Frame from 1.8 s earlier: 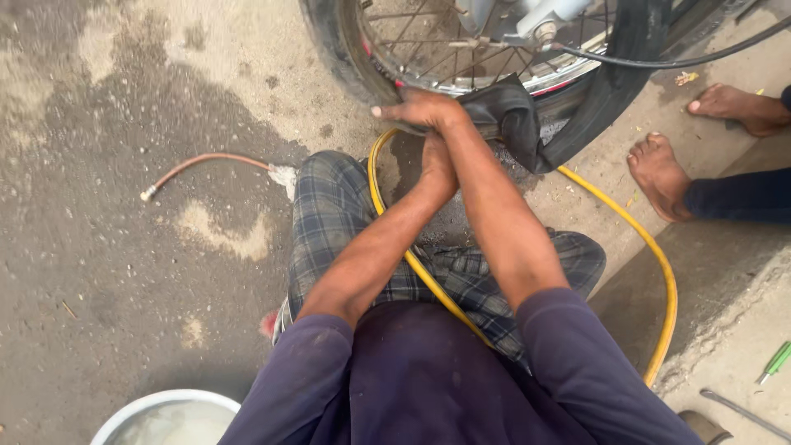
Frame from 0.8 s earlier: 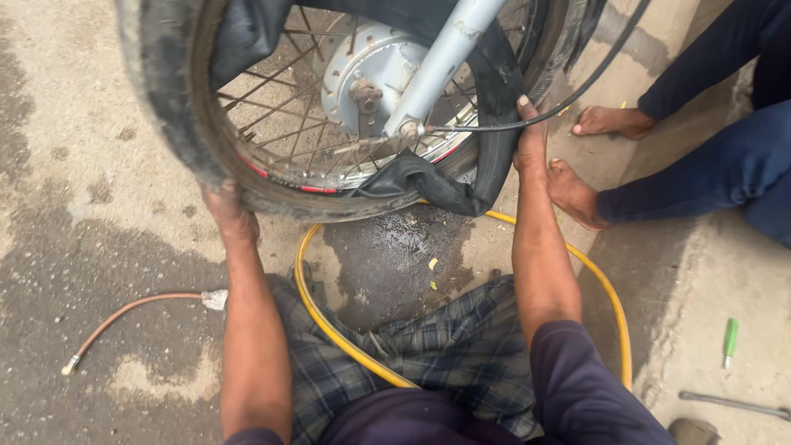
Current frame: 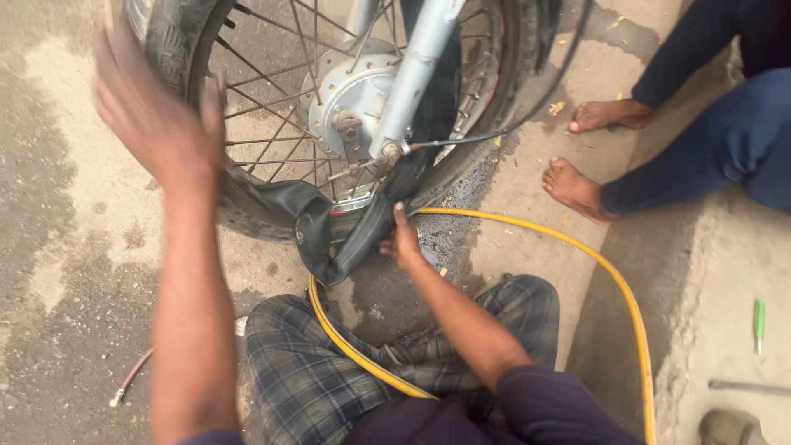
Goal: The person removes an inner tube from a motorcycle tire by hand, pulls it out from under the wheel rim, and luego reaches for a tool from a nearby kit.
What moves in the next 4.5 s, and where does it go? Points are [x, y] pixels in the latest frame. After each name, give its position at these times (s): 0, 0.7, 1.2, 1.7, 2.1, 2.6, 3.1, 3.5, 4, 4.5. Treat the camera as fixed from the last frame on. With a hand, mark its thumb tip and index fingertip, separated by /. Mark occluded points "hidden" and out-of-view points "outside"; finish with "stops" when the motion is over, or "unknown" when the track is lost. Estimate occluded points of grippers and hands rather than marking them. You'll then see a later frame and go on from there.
black rubber inner tube: [377, 216] [439, 223] [459, 175] [443, 192] [464, 177] [469, 190] [473, 193] [506, 182] [490, 202] [480, 173]
spoked motorcycle wheel with tire: [358, 105] [358, 106] [385, 141] [378, 146] [397, 134] [384, 108] [389, 106] [391, 95] [374, 120] [373, 103]
left hand: [213, 77]/[123, 21] [356, 261]/[340, 232] [366, 230]/[357, 206] [369, 232]/[360, 218] [372, 229]/[365, 210] [377, 235]/[362, 214] [386, 240]/[375, 210] [361, 275]/[347, 246] [242, 225]/[221, 197] [237, 218]/[243, 194]
right hand: [397, 208]/[393, 221] [445, 236]/[478, 219] [412, 173]/[409, 157] [379, 214]/[381, 194] [373, 204]/[393, 201] [302, 234]/[301, 211] [285, 208]/[281, 183] [318, 214]/[317, 193] [552, 147]/[548, 155] [530, 114]/[528, 104]

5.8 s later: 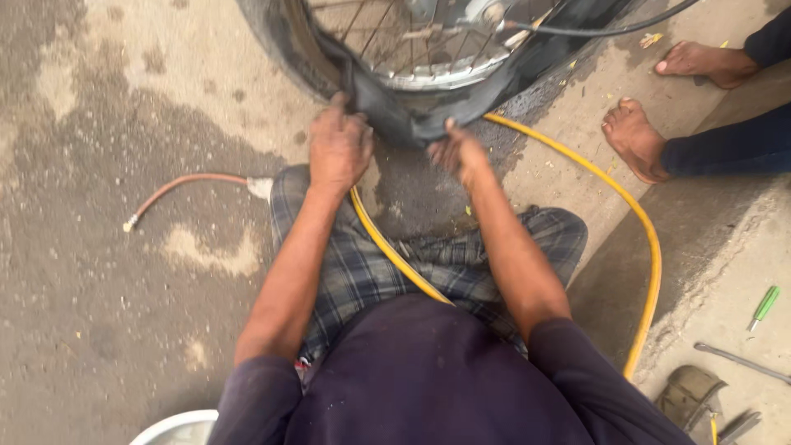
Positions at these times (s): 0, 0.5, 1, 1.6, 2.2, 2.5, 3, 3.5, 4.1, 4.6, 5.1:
black rubber inner tube: [426, 124] [436, 73] [453, 94] [475, 84] [523, 74] [530, 71] [527, 97] [535, 112] [518, 111] [517, 98] [492, 95]
spoked motorcycle wheel with tire: [439, 19] [417, 34] [428, 50] [451, 20] outside outside outside [475, 20] [465, 18] [473, 1] outside
left hand: [365, 134]/[358, 120] [386, 126]/[390, 98] [396, 132]/[396, 122] [404, 142]/[405, 115] [404, 151]/[402, 122] [407, 168]/[400, 137] [312, 17]/outside [318, 48]/outside [305, 34]/outside [319, 30]/outside [269, 98]/[252, 60]
right hand: [454, 120]/[445, 126] [458, 94]/[469, 85] [409, 148]/[418, 113] [346, 108]/[362, 66] [350, 86]/[353, 72] [316, 108]/[310, 97] [325, 116]/[333, 92] [327, 97]/[308, 76] [333, 89]/[326, 86] [453, 135]/[465, 122] [560, 64]/[592, 55]

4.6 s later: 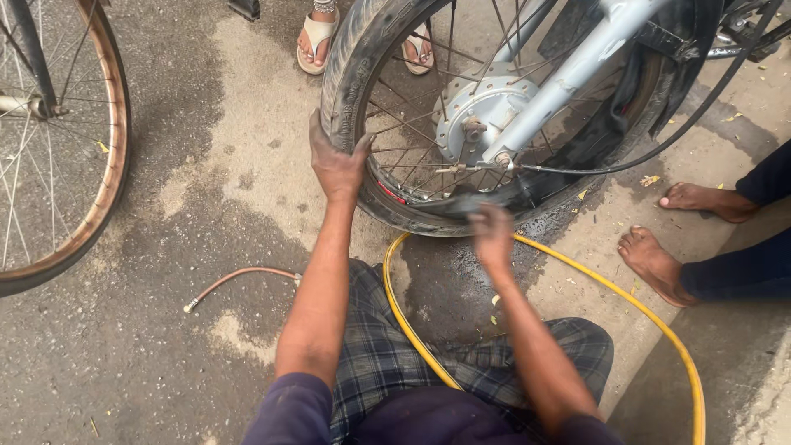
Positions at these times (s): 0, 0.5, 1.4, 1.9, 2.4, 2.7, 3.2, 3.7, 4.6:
black rubber inner tube: [525, 189] [504, 186] [458, 169] [447, 165] [447, 169] [447, 171] [479, 162] [489, 168] [499, 166]
spoked motorcycle wheel with tire: [488, 117] [462, 108] [467, 122] [443, 143] [442, 156] [445, 147] [473, 120] [495, 86] [483, 97]
left hand: [373, 133]/[311, 108] [326, 179]/[314, 151] [386, 197]/[385, 178] [407, 211]/[411, 185] [408, 202]/[404, 192] [412, 211]/[410, 194] [428, 212]/[423, 198] stops
right hand: [472, 216]/[482, 206] [560, 165]/[586, 159] [460, 215]/[467, 207] [439, 200]/[454, 162] [440, 199]/[451, 181] [442, 201]/[449, 187] [395, 174]/[397, 169] [387, 178]/[388, 158] [361, 165]/[358, 154]

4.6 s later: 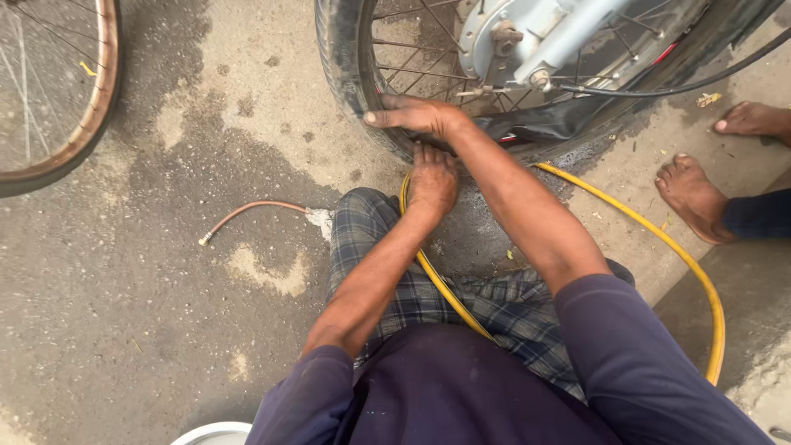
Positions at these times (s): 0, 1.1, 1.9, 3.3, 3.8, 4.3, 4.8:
black rubber inner tube: [531, 124] [510, 123] [507, 130] [547, 121] [561, 120] [528, 152] [448, 156]
spoked motorcycle wheel with tire: [519, 35] [481, 56] [473, 50] [497, 76] [484, 78] [482, 74] [479, 65]
left hand: [448, 174]/[438, 156] [426, 172]/[425, 146] [476, 207]/[481, 162] [444, 151]/[443, 143] [413, 173]/[402, 148] [314, 138]/[303, 121] unknown
right hand: [370, 123]/[368, 107] [379, 129]/[382, 126] [489, 164]/[492, 152] [499, 162]/[500, 149] [505, 155]/[513, 124] [533, 179]/[540, 144] [447, 179]/[469, 141]

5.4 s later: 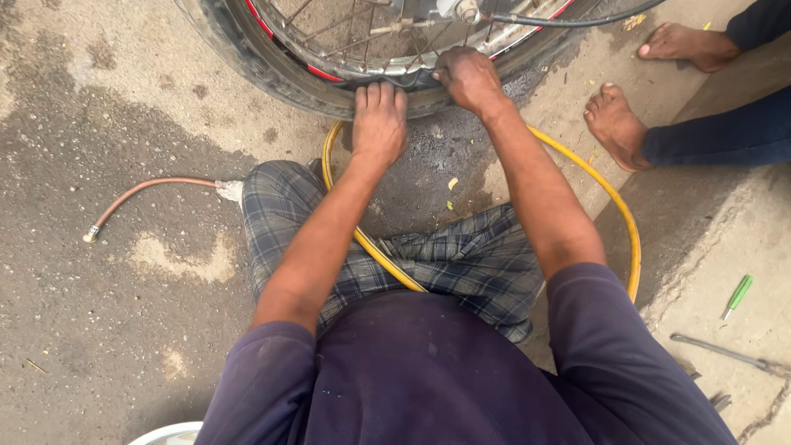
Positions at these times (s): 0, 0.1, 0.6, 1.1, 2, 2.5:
left hand: [398, 121]/[395, 92] [399, 122]/[395, 96] [398, 115]/[393, 102] [391, 115]/[391, 108] [355, 100]/[352, 98] [312, 67]/[314, 32]
right hand: [436, 75]/[443, 71] [434, 74]/[441, 72] [418, 121]/[433, 93] [420, 130]/[424, 100] [405, 122]/[413, 86] [442, 130]/[439, 123]

